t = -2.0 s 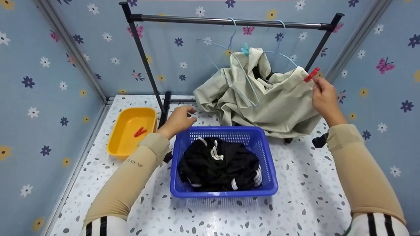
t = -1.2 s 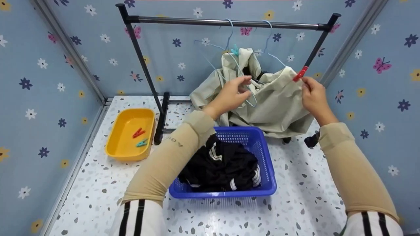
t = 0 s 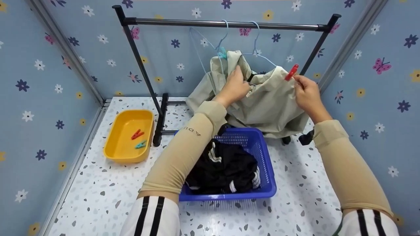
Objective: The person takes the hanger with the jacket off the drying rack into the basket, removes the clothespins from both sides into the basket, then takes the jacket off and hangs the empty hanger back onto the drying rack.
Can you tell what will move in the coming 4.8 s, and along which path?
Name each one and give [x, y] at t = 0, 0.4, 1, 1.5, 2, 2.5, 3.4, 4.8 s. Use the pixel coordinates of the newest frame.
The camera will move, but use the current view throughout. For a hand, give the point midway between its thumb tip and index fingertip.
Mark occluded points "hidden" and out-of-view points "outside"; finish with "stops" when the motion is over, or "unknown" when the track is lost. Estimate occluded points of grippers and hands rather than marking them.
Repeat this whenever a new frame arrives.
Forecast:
pale beige jacket: [256, 100] [254, 99] [251, 98] [252, 100] [254, 101] [254, 100] [252, 94] [246, 99]
light blue wire hanger: [254, 55] [251, 55] [245, 55] [248, 56] [252, 56] [253, 55] [259, 42] [260, 49]
light blue wire hanger: [213, 58] [204, 57] [191, 56] [188, 58] stops
red clothespin: [291, 72] [291, 72] [291, 72] [291, 72] [291, 72] [290, 61] [294, 51] [295, 59]
teal clothespin: [222, 53] [222, 53] [222, 53] [222, 53] [222, 53] [215, 58] [216, 47] [212, 56]
left hand: [236, 69] [225, 70] [203, 68] [203, 66] [204, 68] [203, 71] [203, 56] [198, 65]
right hand: [288, 77] [286, 76] [281, 73] [285, 74] [288, 74] [290, 72] [295, 61] [298, 67]

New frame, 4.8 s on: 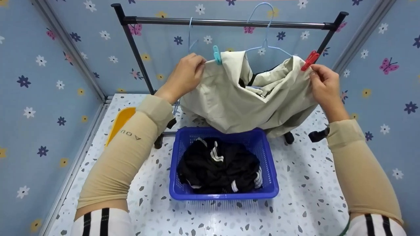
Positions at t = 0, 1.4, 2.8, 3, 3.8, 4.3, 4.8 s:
pale beige jacket: [249, 98] [232, 121] [226, 129] stops
light blue wire hanger: [265, 47] [236, 97] [225, 129] stops
red clothespin: [310, 61] [283, 106] [266, 136] stops
teal clothespin: [217, 54] [190, 109] [184, 140] stops
left hand: [201, 63] [176, 116] [173, 145] [173, 145] [173, 145] [176, 142] [181, 137]
right hand: [303, 66] [279, 112] [262, 134] [262, 129] [258, 135] [257, 142] [258, 143]

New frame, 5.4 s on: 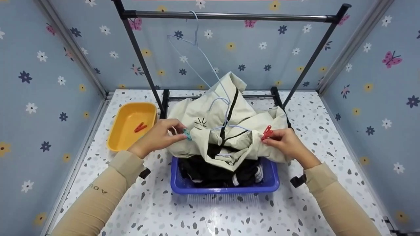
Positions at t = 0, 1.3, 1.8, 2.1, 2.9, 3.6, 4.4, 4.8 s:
teal clothespin: [187, 134] [164, 122] [144, 117] [137, 117] [131, 122] [135, 139] [129, 139] [129, 139]
left hand: [182, 132] [157, 117] [138, 114] [132, 114] [132, 123] [135, 126] [154, 109] [172, 107]
right hand: [258, 138] [258, 138] [259, 139] [261, 139] [268, 140] [268, 141] [267, 139] [266, 138]

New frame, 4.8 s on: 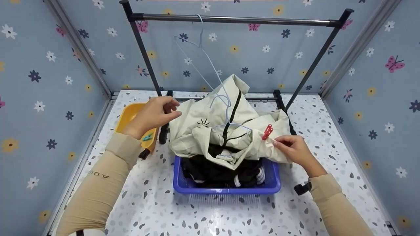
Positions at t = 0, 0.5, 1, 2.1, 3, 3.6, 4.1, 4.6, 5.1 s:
red clothespin: [267, 132] [267, 132] [267, 132] [267, 132] [266, 134] [267, 134] [269, 128] [269, 123] [257, 116]
left hand: [176, 108] [195, 105] [220, 104] [259, 118] [265, 129] [265, 127] [267, 121] [268, 120] [256, 112]

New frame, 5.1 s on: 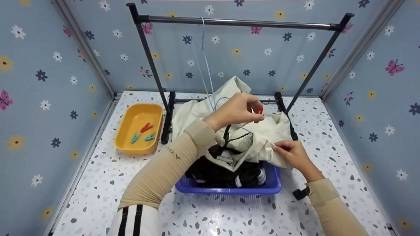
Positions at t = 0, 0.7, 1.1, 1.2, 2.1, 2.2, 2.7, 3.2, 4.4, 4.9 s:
red clothespin: [259, 115] [234, 105] [219, 103] [215, 103] [179, 108] [174, 108] [153, 112] [140, 117] [152, 129] [152, 129]
left hand: [258, 113] [232, 103] [218, 100] [215, 99] [178, 105] [174, 106] [154, 110] [142, 114] [144, 122] [150, 117]

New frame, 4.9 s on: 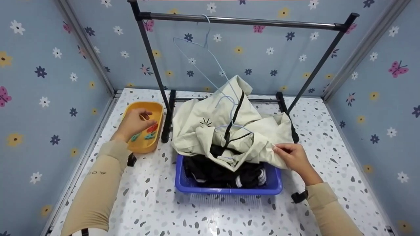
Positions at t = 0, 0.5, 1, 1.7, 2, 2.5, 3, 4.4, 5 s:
light blue wire hanger: [232, 125] [232, 125] [232, 125] [232, 125] [232, 125] [232, 125] [232, 125] [251, 121] [256, 121]
left hand: [150, 115] [161, 117] [178, 123] [189, 133] [189, 133] [190, 133] [189, 133] [176, 133] [189, 129]
right hand: [268, 146] [268, 145] [268, 145] [269, 145] [270, 137] [255, 124] [238, 122] [250, 120] [256, 119]

